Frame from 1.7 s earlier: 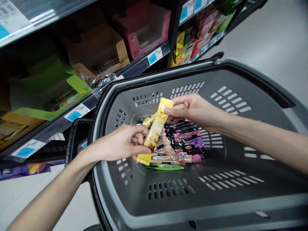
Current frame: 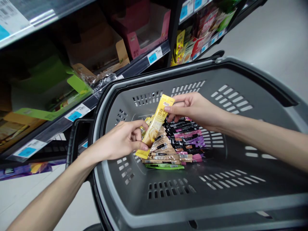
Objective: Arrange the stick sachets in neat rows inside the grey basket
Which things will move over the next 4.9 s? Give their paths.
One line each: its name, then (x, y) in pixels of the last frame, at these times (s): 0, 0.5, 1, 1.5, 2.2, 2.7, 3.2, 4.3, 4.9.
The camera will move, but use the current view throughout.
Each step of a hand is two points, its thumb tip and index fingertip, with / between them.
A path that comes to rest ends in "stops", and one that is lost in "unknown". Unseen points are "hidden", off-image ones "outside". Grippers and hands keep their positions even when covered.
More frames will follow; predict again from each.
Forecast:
yellow milk tea sachet: (155, 126) (156, 126) (156, 127) (155, 129) (155, 130) (155, 129) (155, 130) (155, 133) (160, 134)
left hand: (150, 147)/(148, 137) (152, 146)/(150, 136) (153, 137)/(151, 140) (152, 136)/(150, 141) (152, 137)/(149, 142) (152, 138)/(152, 142) (153, 136)/(151, 143) (154, 134)/(152, 145) (154, 140)/(153, 149)
right hand: (164, 112)/(162, 111) (162, 130)/(160, 123) (161, 132)/(163, 124) (160, 135)/(155, 124) (160, 139)/(157, 129) (159, 139)/(156, 128) (158, 140)/(152, 128) (156, 139)/(153, 132) (155, 143)/(161, 142)

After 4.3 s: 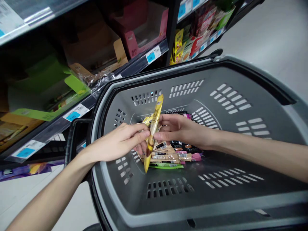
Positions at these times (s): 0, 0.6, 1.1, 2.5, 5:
left hand: (152, 134)/(150, 145) (152, 140)/(151, 148) (151, 137)/(147, 147) (148, 136)/(144, 139) unknown
right hand: (154, 139)/(151, 132) (152, 142)/(159, 142) (153, 138)/(161, 141) (158, 125)/(160, 125) (164, 121)/(163, 122)

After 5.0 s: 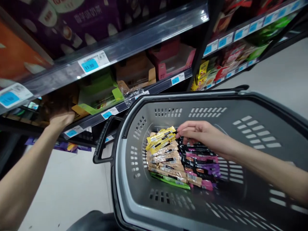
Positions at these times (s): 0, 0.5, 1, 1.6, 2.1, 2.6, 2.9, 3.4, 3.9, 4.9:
yellow milk tea sachet: hidden hidden hidden hidden (171, 137) (171, 131) (170, 126) (163, 138) stops
right hand: (180, 133)/(179, 134) (176, 141)/(175, 141) (173, 143)/(168, 139) (170, 142)/(167, 139) (172, 139)/(168, 139) (169, 122)/(171, 122) (167, 128)/(169, 120) (163, 137)/(164, 129) (161, 147)/(166, 142) (161, 142)/(168, 143)

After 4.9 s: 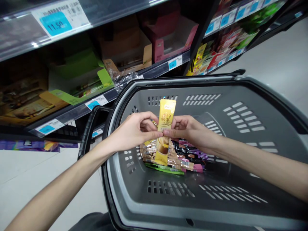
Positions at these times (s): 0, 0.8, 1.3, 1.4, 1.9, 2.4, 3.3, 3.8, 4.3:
yellow milk tea sachet: (165, 132) (162, 135) (160, 130) (160, 130) (162, 131) (161, 131) (163, 132) (149, 114) (143, 114)
left hand: (165, 137)/(160, 129) (163, 139)/(158, 129) (160, 133)/(158, 126) (160, 132)/(158, 126) (165, 138)/(158, 126) (163, 135)/(161, 128) (164, 134)/(161, 125) (154, 112)/(151, 108) (147, 109)/(143, 102)
right hand: (163, 135)/(170, 135) (161, 138)/(168, 138) (163, 136)/(167, 132) (164, 138)/(166, 130) (165, 138)/(165, 131) (163, 137)/(164, 129) (164, 132)/(166, 129) (168, 122)/(164, 120) (179, 137)/(168, 132)

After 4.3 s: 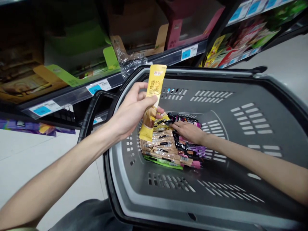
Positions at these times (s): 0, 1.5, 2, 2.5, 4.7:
yellow milk tea sachet: (153, 103) (139, 110) (121, 97) (14, 80) hidden
left hand: (159, 98)/(154, 90) (148, 87)/(150, 93) (108, 39)/(150, 78) (24, 80)/(41, 75) (139, 123)/(150, 108)
right hand: (181, 132)/(170, 127) (182, 136)/(165, 130) (181, 135)/(164, 132) unknown

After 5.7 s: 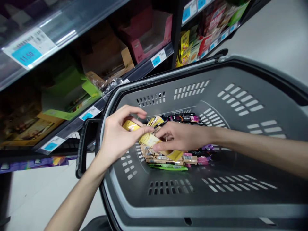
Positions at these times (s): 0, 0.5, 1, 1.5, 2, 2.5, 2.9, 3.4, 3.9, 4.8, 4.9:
yellow milk tea sachet: (153, 141) (152, 138) (153, 140) (154, 139) (153, 142) (153, 134) stops
left hand: (152, 126)/(145, 115) (150, 126)/(140, 113) (151, 130)/(143, 117) (147, 126)/(140, 114) (147, 125)/(142, 112) (155, 139)/(150, 122) stops
right hand: (154, 152)/(169, 153) (146, 141)/(158, 149) (147, 138)/(155, 143) (148, 134)/(156, 143) (149, 133)/(151, 140) (153, 125)/(153, 130) (152, 141)/(155, 132) (153, 140)/(155, 134) (153, 137)/(153, 134) (154, 137)/(155, 133) (155, 137)/(156, 133)

